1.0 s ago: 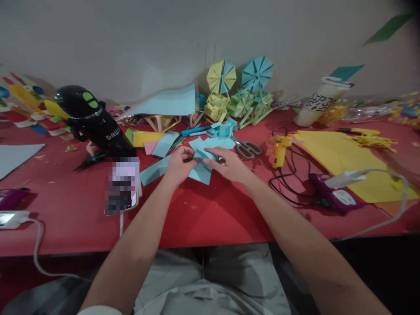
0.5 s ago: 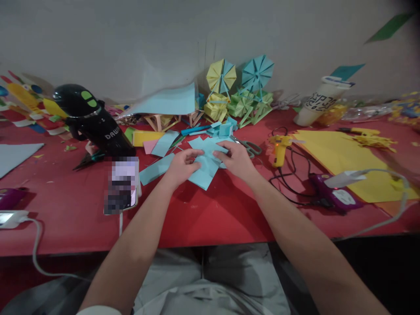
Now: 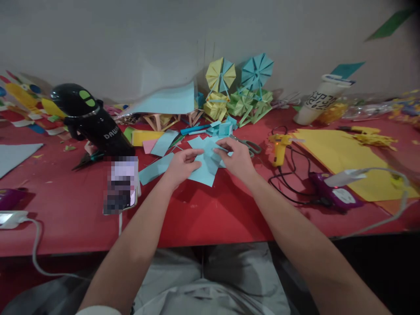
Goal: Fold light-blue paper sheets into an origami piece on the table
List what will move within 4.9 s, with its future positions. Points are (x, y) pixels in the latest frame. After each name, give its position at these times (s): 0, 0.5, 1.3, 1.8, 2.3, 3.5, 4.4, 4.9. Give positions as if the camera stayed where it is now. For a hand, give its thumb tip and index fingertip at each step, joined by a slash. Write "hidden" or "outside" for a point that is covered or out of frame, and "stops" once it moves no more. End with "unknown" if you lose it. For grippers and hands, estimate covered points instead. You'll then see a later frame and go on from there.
left hand: (203, 164)/(205, 153) (203, 163)/(203, 153) (203, 158)/(204, 155) (202, 147)/(199, 159) stops
right hand: (215, 150)/(215, 147) (214, 153)/(215, 153) (207, 155)/(209, 160) (205, 157)/(204, 153) (205, 159)/(206, 155) (202, 159)/(204, 154) (210, 158)/(206, 157) (213, 156)/(207, 155)

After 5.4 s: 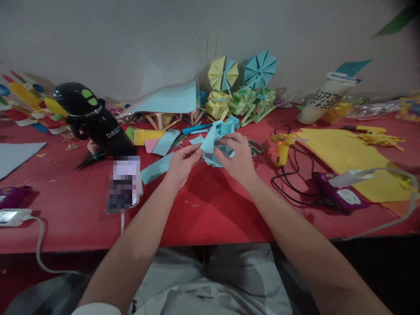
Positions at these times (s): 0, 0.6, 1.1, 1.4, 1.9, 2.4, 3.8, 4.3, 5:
light-blue paper sheet with creases: (210, 147) (210, 151) (210, 159) (210, 162) (210, 162) (210, 162) (208, 154) (217, 151) (214, 149)
left hand: (204, 150)/(204, 144) (208, 160)/(208, 150) (209, 156)/(207, 159) (212, 160)/(211, 163) (210, 169)/(214, 166) (208, 167)/(211, 169) (201, 150)/(201, 153) (208, 157)/(217, 152) (206, 155)/(212, 148)
right hand: (213, 149)/(214, 146) (214, 151)/(218, 143) (217, 156)/(206, 156) (212, 156)/(207, 155) (212, 157)/(207, 158) (211, 158)/(208, 159) (214, 153)/(208, 149) (219, 154)/(218, 151) (219, 151)/(217, 148)

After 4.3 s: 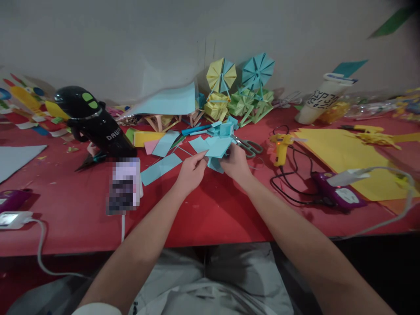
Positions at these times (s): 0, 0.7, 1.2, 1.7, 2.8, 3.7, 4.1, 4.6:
light-blue paper sheet with creases: (217, 152) (214, 150) (209, 159) (208, 160) (205, 150) stops
left hand: (208, 158)/(216, 153) (205, 156)/(211, 149) (206, 158)/(206, 161) (201, 155)/(204, 157) (198, 150)/(199, 155) (195, 148)/(194, 156) (197, 148)/(194, 156) (197, 151)/(195, 156)
right hand: (218, 155)/(218, 152) (218, 152)/(216, 149) (209, 156)/(204, 156) (206, 157)/(199, 157) (211, 143)/(213, 143) (209, 153)/(210, 159) (211, 154)/(214, 160) (211, 156)/(215, 162)

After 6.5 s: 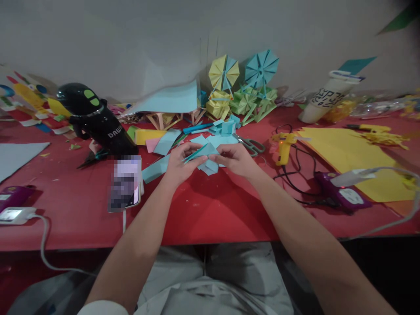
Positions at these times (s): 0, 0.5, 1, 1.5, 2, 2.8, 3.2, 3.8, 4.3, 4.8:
light-blue paper sheet with creases: (206, 157) (201, 154) (207, 159) (206, 162) (201, 164) (209, 171) (211, 168) (211, 167) (211, 166) (206, 167)
left hand: (209, 158)/(203, 151) (198, 148)/(197, 146) (207, 155)/(202, 150) (201, 152)/(199, 151) (198, 148)/(195, 152) (210, 160)/(211, 165) (211, 160)/(211, 156) (212, 161)/(213, 157) (211, 160)/(212, 156) (205, 157)/(205, 155)
right hand: (209, 158)/(217, 163) (216, 152)/(210, 150) (212, 148)/(211, 144) (210, 154)/(211, 149) (211, 155)/(204, 150) (209, 158)/(212, 161) (211, 155)/(217, 158) (212, 156)/(217, 159) (211, 155)/(215, 157) (208, 164)/(208, 153)

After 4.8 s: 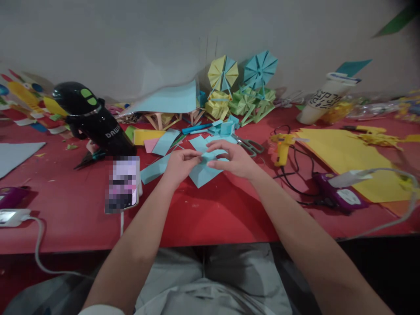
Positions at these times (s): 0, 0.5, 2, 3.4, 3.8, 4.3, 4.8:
light-blue paper sheet with creases: (205, 167) (204, 167) (206, 167) (204, 156) (207, 157) (206, 152) (209, 163)
left hand: (204, 158)/(204, 156) (202, 157)/(203, 154) (204, 158)/(204, 158) (199, 148)/(197, 148) (206, 159)/(201, 149) (203, 152)/(199, 147) (207, 158)/(203, 152)
right hand: (207, 165)/(207, 154) (205, 158)/(205, 160) (207, 156)/(217, 156) (211, 153)/(212, 145) (213, 149)/(214, 155) (213, 145)/(215, 149) (210, 152)/(212, 156)

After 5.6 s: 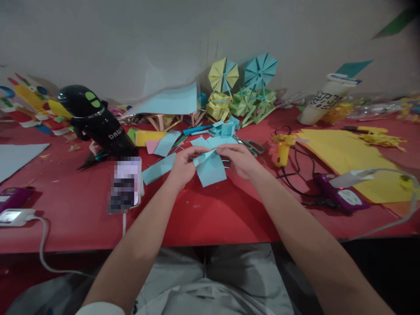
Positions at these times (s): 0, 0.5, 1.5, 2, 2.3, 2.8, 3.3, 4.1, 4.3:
left hand: (209, 159)/(210, 152) (200, 146)/(205, 148) (211, 160)/(210, 158) (206, 162)/(214, 156) (206, 162)/(213, 156) (207, 158)/(208, 156) stops
right hand: (214, 150)/(214, 153) (214, 148)/(215, 150) (211, 155)/(218, 158) (213, 153)/(220, 158) (212, 152)/(221, 158) (212, 150)/(215, 153) (207, 161)/(207, 159) stops

